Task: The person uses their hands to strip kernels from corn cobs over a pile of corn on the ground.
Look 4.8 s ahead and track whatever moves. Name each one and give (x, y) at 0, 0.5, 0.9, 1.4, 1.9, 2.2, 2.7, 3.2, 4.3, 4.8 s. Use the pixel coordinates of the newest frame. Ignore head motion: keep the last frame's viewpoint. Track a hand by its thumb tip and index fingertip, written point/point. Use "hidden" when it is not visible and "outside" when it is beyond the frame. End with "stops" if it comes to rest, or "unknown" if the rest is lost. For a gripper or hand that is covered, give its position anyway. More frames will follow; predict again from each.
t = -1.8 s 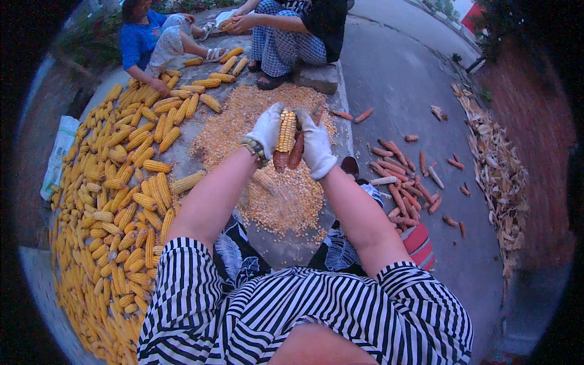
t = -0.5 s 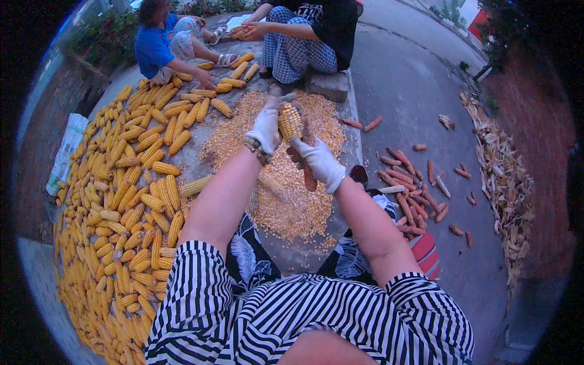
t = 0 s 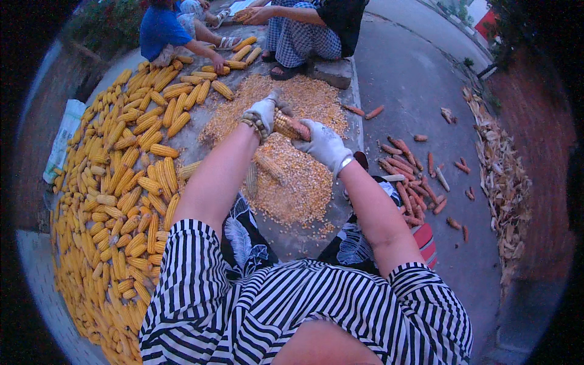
partly shelled corn cob: (286, 126) (290, 122) (287, 121) (280, 125) (290, 124) (292, 125) (297, 137) (298, 121) (301, 107) (295, 109)
bare red corn cob: (300, 130) (311, 126) (307, 124) (298, 126) (308, 126) (310, 127) (311, 134) (313, 153) (306, 154) (306, 156)
left hand: (275, 88)/(288, 100) (288, 100)/(293, 103) (278, 91)/(293, 103) (280, 96)/(288, 105) (286, 105)/(294, 106) (284, 103)/(293, 108) (294, 113)/(295, 123) (285, 96)/(300, 107) (293, 94)/(297, 99) (293, 88)/(295, 97)
right hand: (296, 141)/(302, 125) (300, 141)/(298, 132) (301, 140)/(299, 125) (299, 142)/(298, 130) (301, 143)/(300, 135) (306, 142)/(301, 121) (308, 148)/(308, 134) (294, 140)/(291, 140) (301, 126)/(294, 129) (298, 126)/(293, 128)

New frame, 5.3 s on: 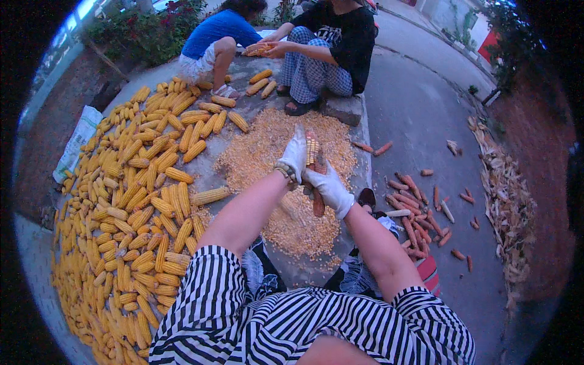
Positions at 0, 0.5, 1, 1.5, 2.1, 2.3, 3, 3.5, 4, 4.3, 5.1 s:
partly shelled corn cob: (311, 152) (313, 143) (298, 139) (328, 166) (330, 153) (328, 159) (315, 162) (294, 144) (335, 160) hidden hidden
bare red corn cob: (318, 190) (319, 189) (328, 178) (332, 176) (335, 167) (335, 170) (327, 167) (323, 165) (351, 180) (405, 190) (392, 193)
left hand: (299, 125)/(316, 138) (292, 130)/(301, 139) (293, 124)/(308, 137) (323, 149)/(325, 171) (328, 154)/(322, 164) (319, 150)/(321, 175) (316, 147)/(312, 144) (285, 135)/(302, 144) (302, 154)/(304, 168) (272, 145)/(273, 152) (222, 267)/(224, 261)
right hand: (304, 171)/(305, 170) (313, 157)/(306, 160) (330, 157)/(325, 160) (328, 148)/(323, 147) (350, 137)/(330, 140) (343, 136)/(327, 139) (331, 143)/(312, 142) (333, 136)/(315, 144) (356, 152)/(350, 152) (411, 176)/(400, 178) (398, 170)/(392, 173)

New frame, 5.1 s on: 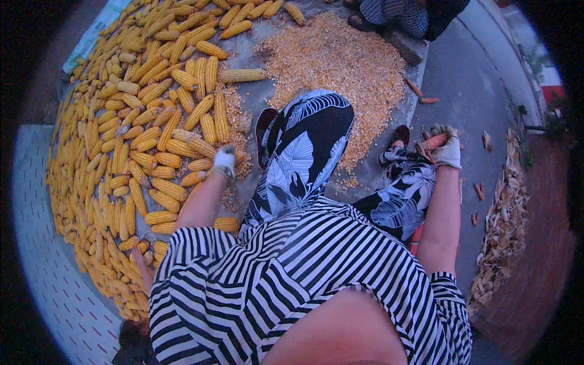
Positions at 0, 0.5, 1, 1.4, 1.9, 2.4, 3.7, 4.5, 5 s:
bare red corn cob: (435, 142) (436, 139) (436, 140) (431, 135) (428, 130) (422, 114) (397, 103) (390, 90) (455, 147)
large yellow ear of corn: (243, 76) (243, 76) (243, 76) (243, 76) (242, 74) (256, 62) (357, 46) (335, 40) (318, 35)
small pale cob stub: hidden hidden hidden (264, 89) (313, 66) stops
left hand: (232, 155)/(236, 148) (248, 130)/(244, 119) (265, 113)/(253, 101) (267, 102)/(260, 98) (252, 83)/(250, 66) (258, 77)/(252, 59) (359, 39)/(352, 39) (336, 28)/(325, 30) (317, 28)/(315, 15)
right hand: (449, 125)/(443, 124) (445, 123)/(437, 121) (440, 122)/(433, 119) (435, 115)/(427, 113) (430, 112)/(427, 111) (412, 109)/(414, 108) (393, 113)/(397, 109) (389, 93)/(390, 93) (452, 157)/(449, 151)

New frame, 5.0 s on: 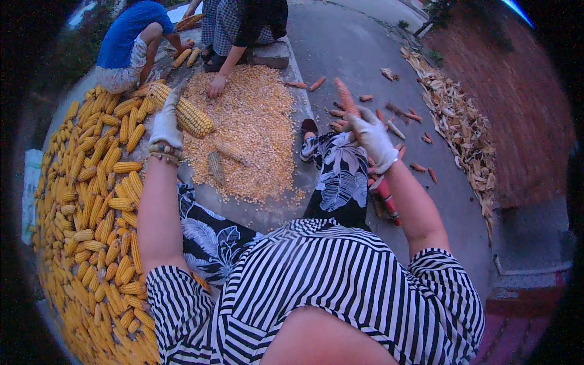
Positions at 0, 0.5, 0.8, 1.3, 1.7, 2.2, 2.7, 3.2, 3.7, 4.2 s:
bare red corn cob: (349, 105) (395, 114) (381, 116) (388, 111) (323, 87) (253, 126) (251, 106) (252, 110) (251, 107) (246, 126)
large yellow ear of corn: (181, 109) (177, 111) (173, 114) (166, 112) (185, 107) (198, 102) (221, 98) (220, 103) (217, 97) (213, 102)
left hand: (182, 102)/(176, 91) (180, 106)/(169, 100) (166, 94)/(173, 100) (151, 92)/(161, 93) (156, 93)/(180, 86) (174, 85)/(200, 83) (216, 90)/(234, 96) (212, 97)/(222, 102) (213, 90)/(221, 92) (208, 95)/(216, 100)
right hand: (351, 115)/(349, 112) (391, 126)/(391, 119) (381, 126)/(380, 120) (385, 120)/(384, 117) (315, 92)/(313, 92) (246, 111)/(237, 126) (236, 105)/(231, 104) (238, 105)/(232, 109) (238, 100)/(230, 102) (234, 105)/(233, 105)

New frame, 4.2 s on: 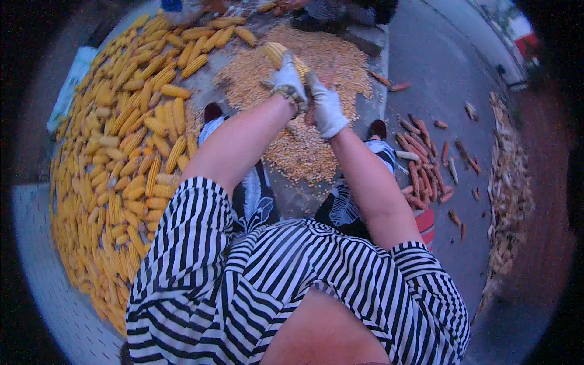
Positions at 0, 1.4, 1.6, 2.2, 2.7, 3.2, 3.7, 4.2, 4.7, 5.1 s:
bare red corn cob: (314, 102) (319, 96) (317, 102) (317, 102) (315, 107) (323, 109) (322, 100) (328, 100) (345, 86) (339, 96)
large yellow ear of corn: (288, 63) (289, 59) (298, 50) (300, 49) (300, 55) (314, 54) (302, 51) (315, 53) (326, 75) (324, 86)
left hand: (286, 54)/(292, 62) (291, 50)/(299, 59) (306, 50)/(300, 56) (305, 51)/(300, 52) (305, 51)/(301, 58) (306, 54)/(303, 57) (294, 45)/(314, 54) (314, 51)/(312, 51) (333, 84)/(328, 77) (323, 104)/(316, 69)
right hand: (310, 76)/(308, 75) (316, 77)/(304, 80) (321, 76)/(305, 75) (319, 76)/(312, 72) (321, 74)/(306, 74) (318, 78)/(313, 73) (333, 69)/(316, 66) (331, 68)/(321, 75) (360, 57)/(342, 54) (351, 63)/(336, 59)

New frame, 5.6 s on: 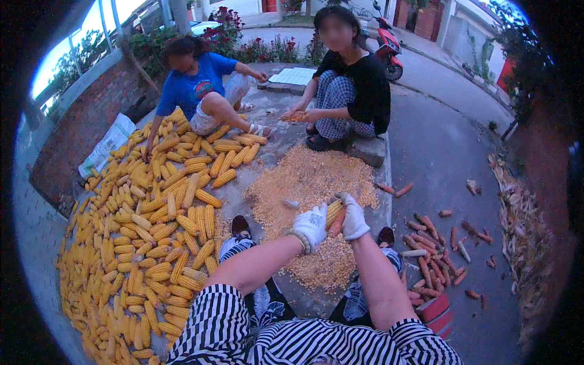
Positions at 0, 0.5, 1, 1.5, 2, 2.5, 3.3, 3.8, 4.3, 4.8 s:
bare red corn cob: (338, 221) (331, 221) (341, 222) (340, 206) (347, 211) (351, 213) (350, 212) (336, 206) (338, 214) (343, 222)
large yellow ear of corn: (329, 215) (315, 219) (319, 221) (319, 216) (328, 216) (324, 215) (325, 219) (317, 217) (320, 214) (323, 216)
left hand: (327, 230)/(321, 208) (327, 234)/(322, 215) (327, 235)/(329, 221) (324, 202)/(330, 208) (333, 214)/(329, 211) (331, 218)/(324, 202) (333, 229)/(326, 206) (326, 213)/(329, 220) (329, 200)/(332, 213) (326, 197)/(333, 211)
right hand: (343, 193)/(335, 195) (345, 194)/(331, 197) (345, 194)/(330, 200) (354, 180)/(336, 181) (354, 180)/(338, 181) (360, 180)/(345, 184) (356, 184)/(339, 189) (348, 184)/(328, 185) (350, 189)/(338, 195) (341, 191)/(332, 197)

